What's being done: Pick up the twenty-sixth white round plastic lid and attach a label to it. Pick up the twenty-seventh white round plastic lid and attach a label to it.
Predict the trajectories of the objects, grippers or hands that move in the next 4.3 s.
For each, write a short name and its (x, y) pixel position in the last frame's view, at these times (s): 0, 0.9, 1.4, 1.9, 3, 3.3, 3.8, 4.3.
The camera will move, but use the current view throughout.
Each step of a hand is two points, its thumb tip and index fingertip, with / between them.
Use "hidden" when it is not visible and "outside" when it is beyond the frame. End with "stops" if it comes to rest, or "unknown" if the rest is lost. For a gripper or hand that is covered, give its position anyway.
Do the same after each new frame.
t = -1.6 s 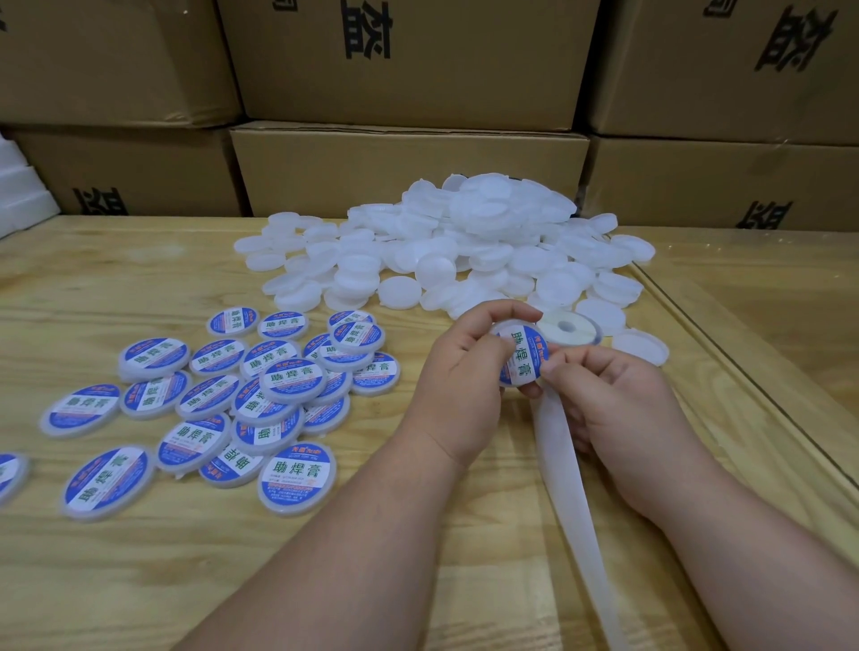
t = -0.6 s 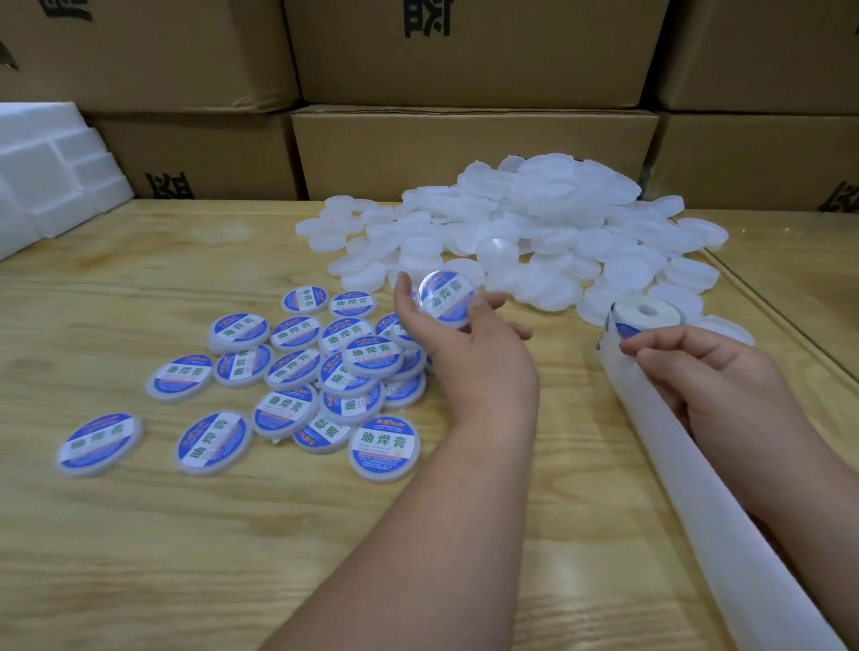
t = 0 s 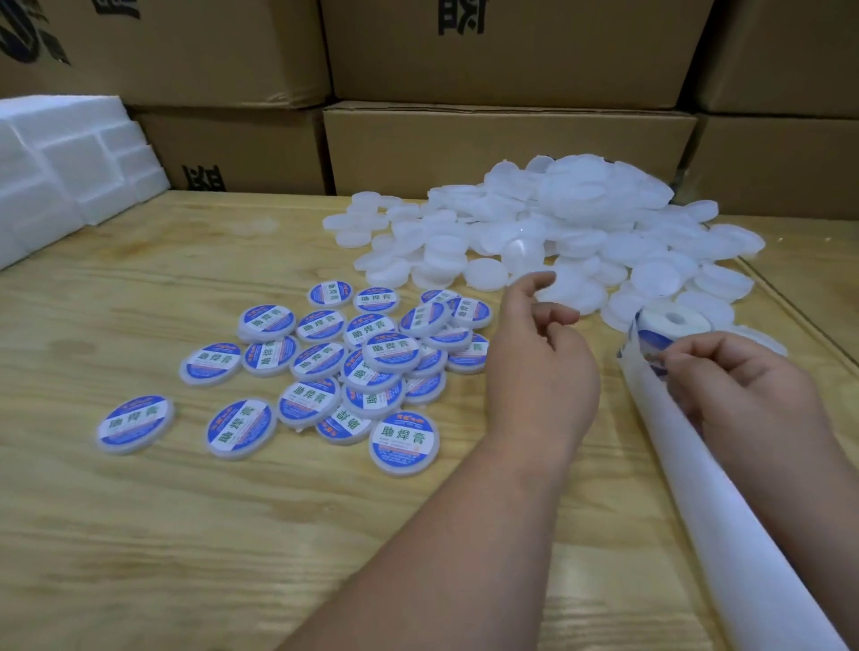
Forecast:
white round plastic lid: hidden hidden hidden hidden (577, 364) (602, 357) (619, 375) (618, 375)
label roll with backing strip: (672, 326) (724, 329) (730, 331) (721, 352) (696, 348) (697, 345) (701, 342) (701, 340)
round blue and white label: hidden hidden hidden (684, 406) (650, 383) (654, 377) stops
left hand: (549, 334)/(555, 273) (621, 310)/(597, 259) (603, 313)/(602, 298) (639, 412)/(629, 329) (592, 368)/(577, 377) (621, 351)/(635, 318) (667, 376)/(664, 364) (646, 373)/(659, 351)
right hand: (670, 358)/(651, 363) (699, 382)/(720, 407) (715, 397)/(751, 410) (752, 480)/(761, 471) (664, 409)/(652, 417) (670, 402)/(655, 410) (668, 396)/(651, 392) (663, 394)/(652, 389)

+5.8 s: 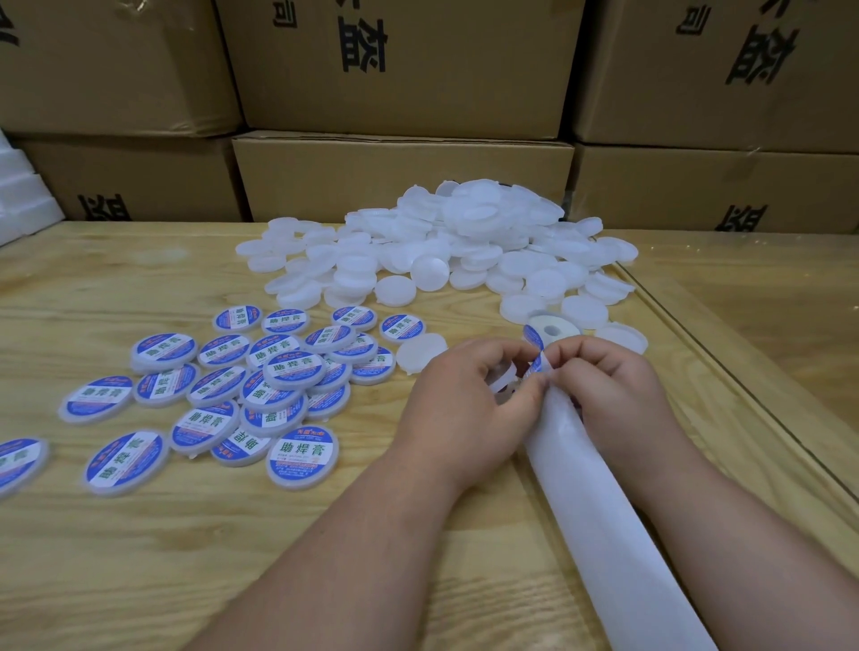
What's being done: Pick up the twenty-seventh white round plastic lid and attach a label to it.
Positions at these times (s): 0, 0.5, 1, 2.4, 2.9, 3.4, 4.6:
white round plastic lid: (502, 378) (445, 349) (453, 352) (474, 353) (484, 357) (488, 357) (405, 321)
round blue and white label: (538, 361) (490, 342) (511, 345) (495, 358) (489, 358) (492, 357) (405, 322)
left hand: (547, 374)/(544, 354) (464, 342)/(487, 328) (477, 343)/(499, 333) (452, 329)/(492, 316) (475, 347)/(499, 318) (479, 358)/(512, 321) (404, 300)/(381, 284)
right hand: (549, 377)/(536, 375) (560, 384)/(545, 364) (549, 353)/(548, 350) (515, 371)/(528, 390) (513, 373)/(504, 391) (515, 370)/(501, 387) (534, 369)/(514, 374)

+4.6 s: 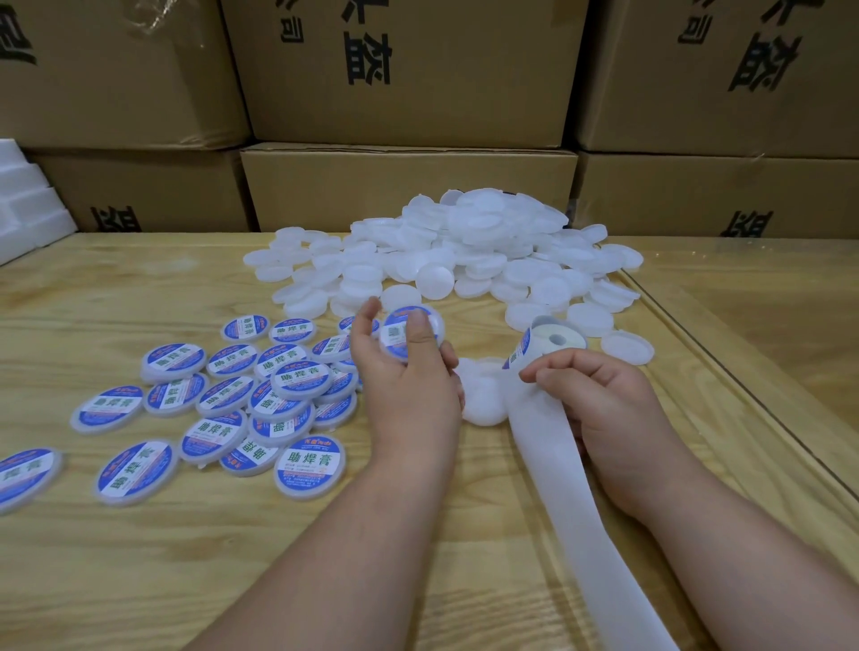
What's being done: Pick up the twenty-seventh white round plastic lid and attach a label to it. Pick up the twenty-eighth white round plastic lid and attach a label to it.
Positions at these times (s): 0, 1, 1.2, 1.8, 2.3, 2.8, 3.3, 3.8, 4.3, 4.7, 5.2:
white round plastic lid: (411, 332) (343, 348) stops
white round plastic lid: (475, 376) (475, 376) (484, 369) (493, 381) (480, 363) (448, 347) (449, 348) (487, 371) (487, 372) (486, 372) (436, 354)
round blue and white label: hidden hidden hidden (530, 348) (533, 352) (533, 350) (533, 350) (530, 352) (531, 352) (529, 352) (482, 348)
left hand: (410, 311)/(387, 294) (480, 380)/(465, 322) (489, 380)/(483, 332) (505, 384)/(497, 350) (507, 371)/(483, 318) (498, 332)/(473, 326) (477, 318)/(485, 303) (533, 366)/(530, 339) (533, 364)/(529, 341) (520, 361)/(526, 340) (459, 346)/(475, 338)
right hand: (540, 378)/(520, 384) (538, 345)/(539, 367) (543, 346)/(538, 384) (540, 346)/(546, 391) (549, 385)/(526, 373) (546, 377)/(531, 381) (552, 383)/(534, 370) (532, 382)/(526, 374) (545, 386)/(522, 369) (542, 390)/(522, 376) (547, 390)/(532, 380)

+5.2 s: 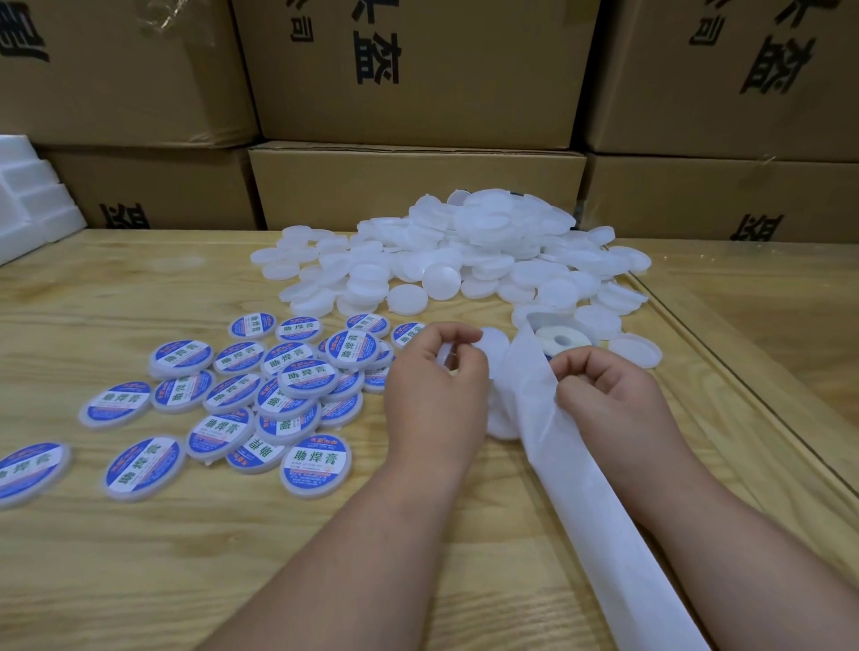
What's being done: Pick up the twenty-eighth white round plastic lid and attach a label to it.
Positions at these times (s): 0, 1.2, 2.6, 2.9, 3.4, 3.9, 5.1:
white round plastic lid: (444, 354) (462, 359) (488, 355) (489, 355) (488, 355) (485, 355) (379, 334)
round blue and white label: (490, 349) (523, 346) (495, 355) (493, 355) (492, 355) (488, 355) (379, 334)
left hand: (466, 347)/(483, 339) (492, 347)/(509, 331) (468, 342)/(492, 318) (473, 338)/(492, 319) (475, 352)/(494, 320) (482, 352)/(493, 318) (410, 328)/(343, 303)
right hand: (555, 392)/(540, 382) (546, 364)/(546, 357) (598, 340)/(517, 361) (599, 339)/(512, 362) (599, 340)/(512, 361) (604, 340)/(509, 360) (617, 333)/(576, 335)

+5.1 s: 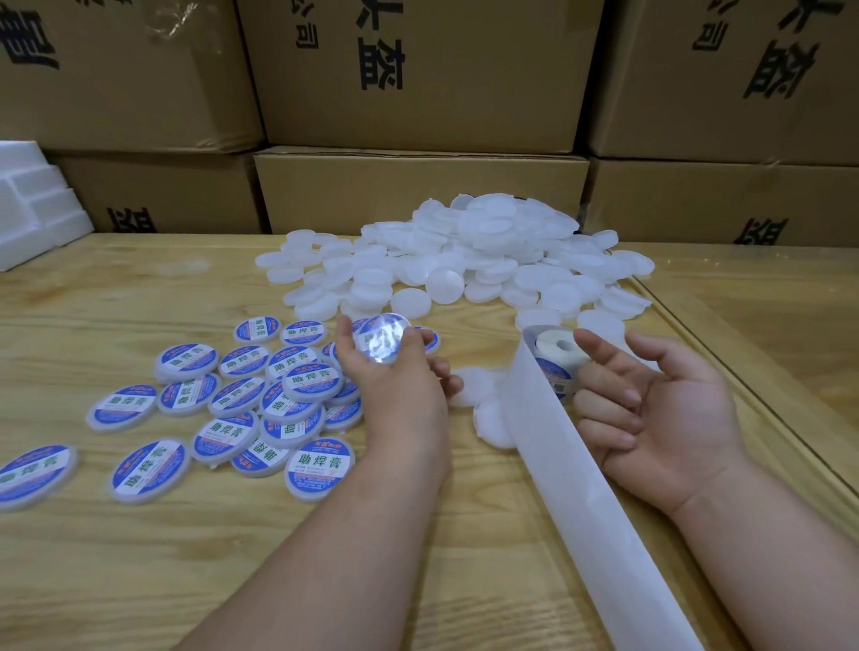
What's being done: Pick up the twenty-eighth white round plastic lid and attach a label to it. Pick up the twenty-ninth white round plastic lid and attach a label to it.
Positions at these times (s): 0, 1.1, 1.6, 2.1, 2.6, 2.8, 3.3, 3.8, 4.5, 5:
white round plastic lid: (383, 338) (356, 417) stops
white round plastic lid: (474, 387) (474, 387) (499, 384) (526, 403) (483, 364) (491, 369) (480, 363) (506, 379) (460, 355) (478, 362)
label roll with backing strip: (564, 356) (555, 349) (562, 340) (569, 333) (571, 334) (570, 334) (571, 334) (569, 338) stops
round blue and white label: hidden hidden (540, 347) (554, 352) (553, 356) (553, 355) (554, 352) (543, 356) (507, 355) (537, 367)
left hand: (414, 332)/(347, 307) (480, 374)/(499, 338) (491, 394)/(486, 350) (545, 410)/(537, 361) (509, 373)/(487, 325) (537, 383)/(504, 331) (508, 350)/(496, 352) (547, 370)/(535, 338) (478, 357)/(494, 333) (503, 361)/(523, 355)
right hand: (620, 338)/(579, 340) (537, 357)/(543, 381) (562, 391)/(567, 408) (560, 379)/(570, 404) (575, 388)/(580, 404) (579, 393)/(557, 384) (568, 391)/(554, 382) (562, 398)/(532, 381) (574, 373)/(561, 347) (556, 370)/(559, 357)

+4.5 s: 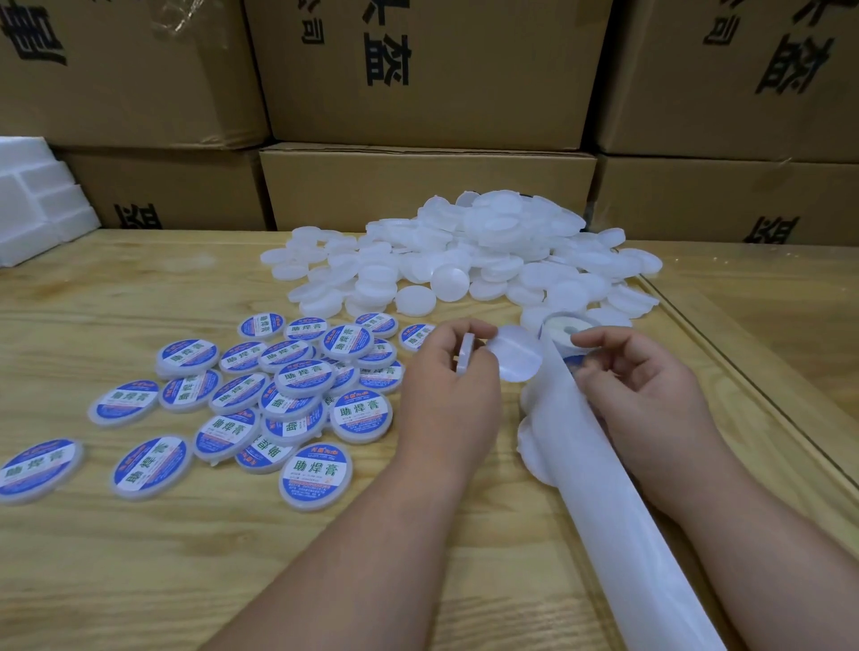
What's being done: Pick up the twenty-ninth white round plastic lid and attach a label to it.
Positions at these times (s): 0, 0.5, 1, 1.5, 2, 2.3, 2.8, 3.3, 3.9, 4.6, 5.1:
white round plastic lid: (466, 353) (486, 361) (476, 353) (478, 349) (492, 363) (498, 363) (497, 364) (493, 358) (473, 353) (424, 311) hidden
round blue and white label: (513, 353) (543, 366) (536, 347) (551, 337) (507, 363) (505, 363) (501, 364) (493, 358) (474, 353) (424, 311) hidden
left hand: (483, 356)/(500, 331) (509, 360)/(528, 354) (500, 333)/(511, 323) (444, 314)/(487, 304) (480, 344)/(507, 326) (489, 352)/(512, 330) (494, 341)/(516, 332) (524, 343)/(517, 329) (445, 301)/(491, 320) (468, 316)/(460, 310) (413, 322)/(398, 310)
right hand: (580, 373)/(568, 346) (562, 369)/(565, 356) (560, 362)/(564, 358) (624, 327)/(568, 353) (618, 338)/(531, 369) (618, 337)/(528, 372) (616, 339)/(521, 376) (620, 339)/(524, 374) (627, 325)/(617, 349) (623, 333)/(642, 363) (586, 354)/(596, 388)

